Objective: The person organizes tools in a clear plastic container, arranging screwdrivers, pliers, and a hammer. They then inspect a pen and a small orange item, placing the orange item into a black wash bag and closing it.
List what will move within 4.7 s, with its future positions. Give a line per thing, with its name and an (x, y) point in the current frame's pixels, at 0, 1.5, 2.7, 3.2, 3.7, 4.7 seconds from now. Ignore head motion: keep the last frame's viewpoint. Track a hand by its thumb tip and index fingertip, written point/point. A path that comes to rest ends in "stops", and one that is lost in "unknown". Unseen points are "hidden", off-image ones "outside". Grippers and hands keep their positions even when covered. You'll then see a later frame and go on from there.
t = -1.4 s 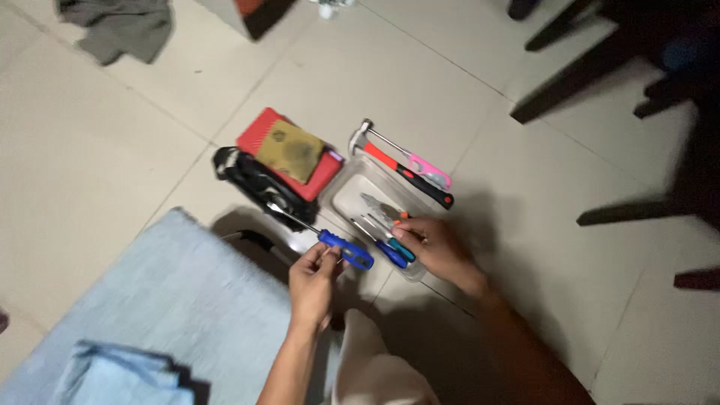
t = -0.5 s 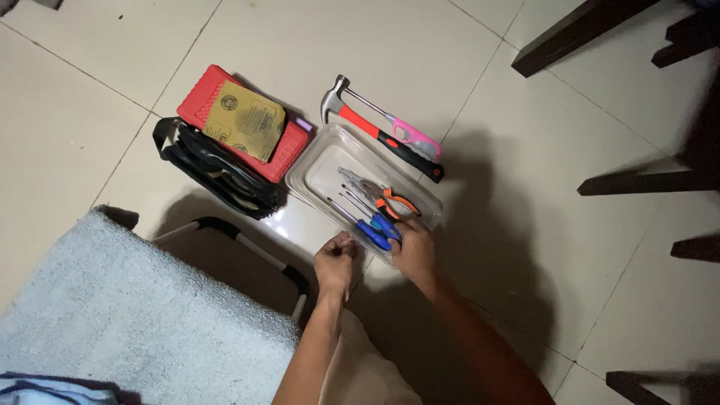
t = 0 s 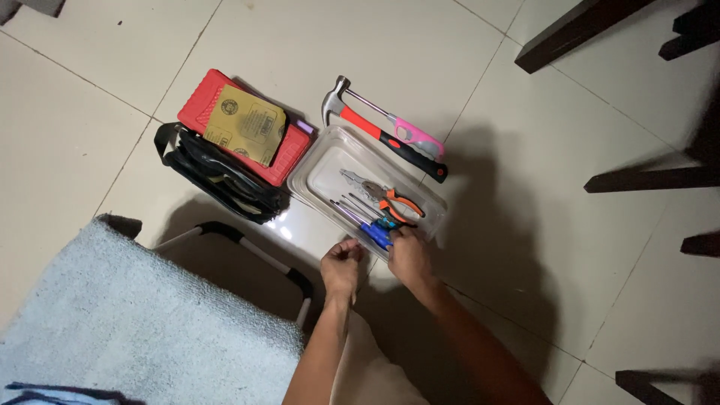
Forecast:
right hand: (388, 248)/(394, 237) (384, 251)/(391, 235) (372, 241)/(361, 229) (389, 232)/(375, 220) (409, 248)/(404, 233) (398, 248)/(396, 236)

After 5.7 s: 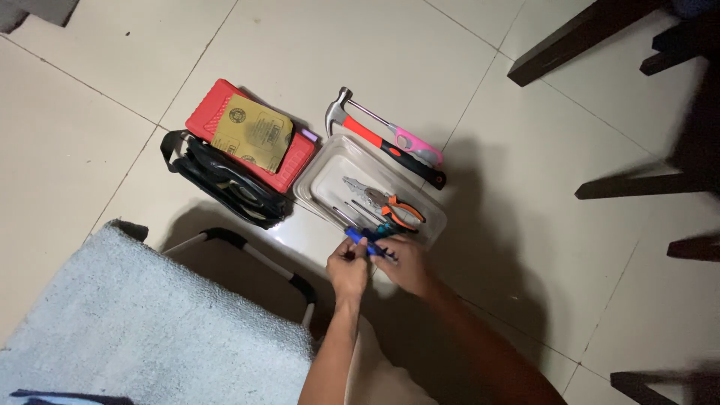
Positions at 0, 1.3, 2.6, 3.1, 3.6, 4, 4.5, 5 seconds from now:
blue-handled screwdriver: (356, 235) (337, 240) stops
left hand: (363, 240)/(357, 236) (349, 239)/(352, 248) (352, 241)/(354, 248) (352, 242)/(354, 252) stops
right hand: (373, 258)/(378, 244) (382, 225)/(383, 227) (374, 206)/(372, 194) (381, 211)/(376, 178) (383, 198)/(384, 193) (384, 207)/(385, 195) (384, 214)/(386, 187) (382, 210)/(389, 183)

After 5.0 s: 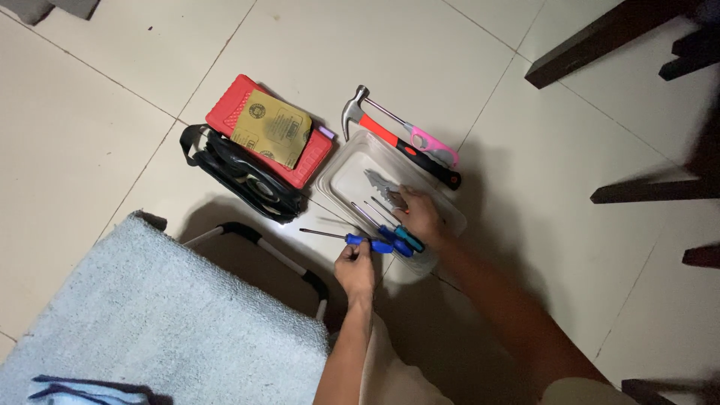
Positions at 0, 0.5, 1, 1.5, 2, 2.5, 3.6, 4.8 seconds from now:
orange-handled pliers bunched with grey wire stripper: (401, 199) (403, 211) (412, 220) (388, 197) (444, 172) (401, 196) (363, 198) (371, 204)
left hand: (363, 241)/(366, 254) (363, 240)/(366, 253) (372, 242)/(378, 241) (369, 243)/(374, 250) (373, 248)/(379, 252) (359, 248)/(365, 256) (357, 253)/(365, 259) (356, 255)/(364, 263)
right hand: (393, 210)/(401, 184) (392, 210)/(394, 209) (405, 204)/(398, 203) (380, 209)/(387, 197) (440, 194)/(447, 175) (398, 209)/(393, 200) (374, 211)/(378, 207) (382, 228)/(378, 225)

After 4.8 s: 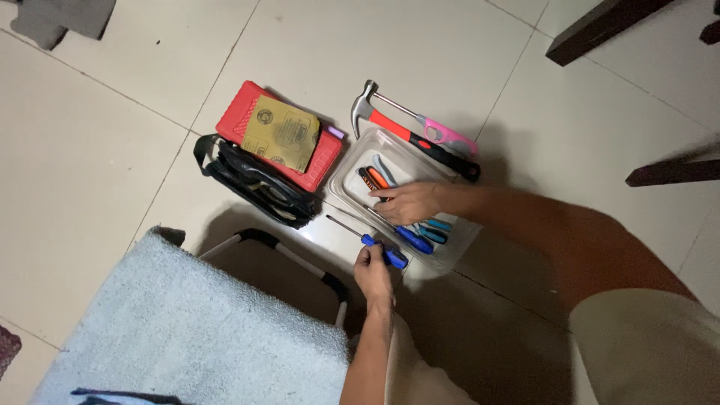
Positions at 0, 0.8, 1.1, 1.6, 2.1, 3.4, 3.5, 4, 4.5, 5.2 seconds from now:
blue-handled screwdriver: (367, 240) (367, 239) (366, 238) (367, 238) (366, 238) (369, 237) (370, 236) (379, 231) (372, 233) (372, 233)
pair of small teal screwdrivers: (423, 226) (423, 226) (423, 226) (423, 226) (423, 226) (423, 226) (423, 226) (437, 219) (433, 218) (434, 209)
left hand: (376, 246)/(385, 253) (376, 245)/(384, 254) (375, 244)/(384, 252) (375, 244)/(383, 254) (374, 244)/(383, 247) (377, 242)/(385, 247) (377, 241)/(386, 245) (390, 235)/(393, 248) (383, 237)/(387, 245) (383, 237)/(388, 245)
right hand: (400, 217)/(395, 214) (395, 214)/(382, 204) (365, 206)/(372, 175) (372, 200)/(381, 169) (368, 192)/(382, 165) (376, 193)/(384, 173) (388, 194)/(391, 177) (431, 229)/(428, 219) (434, 226)/(433, 212) (429, 224)/(434, 206)

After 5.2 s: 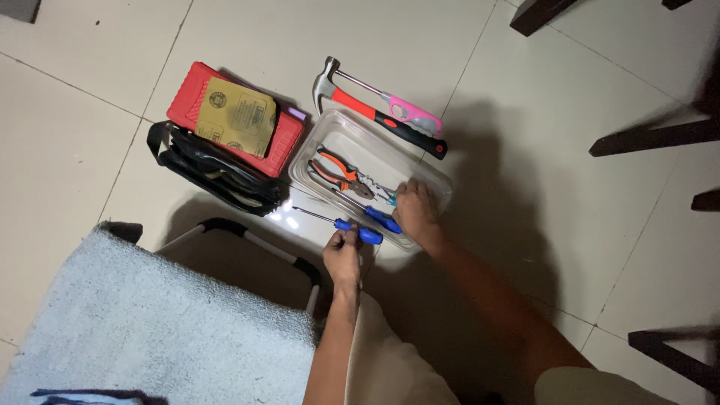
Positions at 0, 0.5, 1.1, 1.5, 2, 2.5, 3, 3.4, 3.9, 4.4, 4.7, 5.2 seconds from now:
blue-handled screwdriver: (341, 224) (344, 225) (375, 222) (399, 206) (404, 197) (380, 204) (383, 212) (389, 208) (387, 210) (386, 211) (389, 209) (384, 205)
orange-handled pliers bunched with grey wire stripper: (348, 180) (348, 180) (348, 180) (348, 180) (348, 180) (352, 180) (355, 190) (364, 178) (366, 174) (366, 179) (369, 174) (318, 149)
pair of small teal screwdrivers: (394, 197) (401, 191) (408, 187) stops
left hand: (353, 228)/(358, 235) (355, 228)/(358, 238) (385, 230)/(388, 230) (389, 222)/(388, 217) (313, 192)/(319, 182) (326, 186)/(329, 177) (337, 181)/(337, 183) (339, 176)/(342, 178) (344, 173)/(347, 170) (356, 166)/(351, 161) (342, 176)/(348, 163) (311, 167)/(310, 150)
right hand: (399, 211)/(403, 192) (409, 201)/(409, 186) (389, 223)/(386, 214) (414, 220)/(405, 201) (419, 209)/(420, 200) (398, 210)/(391, 203) (406, 218)/(406, 215) (409, 221)/(407, 207) (407, 222)/(404, 210) (407, 222)/(406, 209) (412, 223)/(411, 209) (403, 214)/(403, 210)

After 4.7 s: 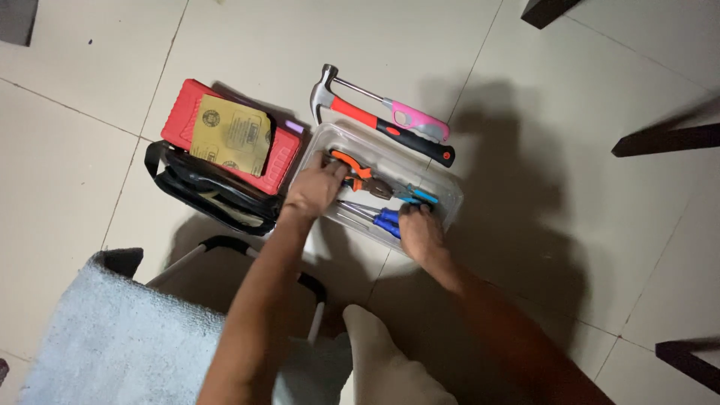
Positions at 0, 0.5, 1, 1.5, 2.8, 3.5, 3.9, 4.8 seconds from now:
blue-handled screwdriver: (385, 214) (379, 211) (376, 212) (366, 214) (370, 210) (376, 216) stops
blue-handled screwdriver: (377, 220) (377, 220) (377, 220) (377, 220) (377, 220) (377, 220) (377, 220) (370, 236)
orange-handled pliers bunched with grey wire stripper: (361, 179) (299, 164) (273, 170) (260, 167) stops
left hand: (332, 184)/(338, 170) (295, 184)/(292, 166) (285, 183)/(277, 171) (278, 182)/(268, 172) (281, 182)/(270, 171) (279, 181)/(268, 173) (279, 180)/(268, 169) (281, 182)/(269, 176)
right hand: (410, 227)/(408, 212) (400, 219)/(399, 215) (395, 222)/(401, 223) (358, 213)/(350, 204) (354, 207)/(359, 205) (387, 238)/(364, 222) (398, 248)/(357, 231) (387, 234)/(366, 228)

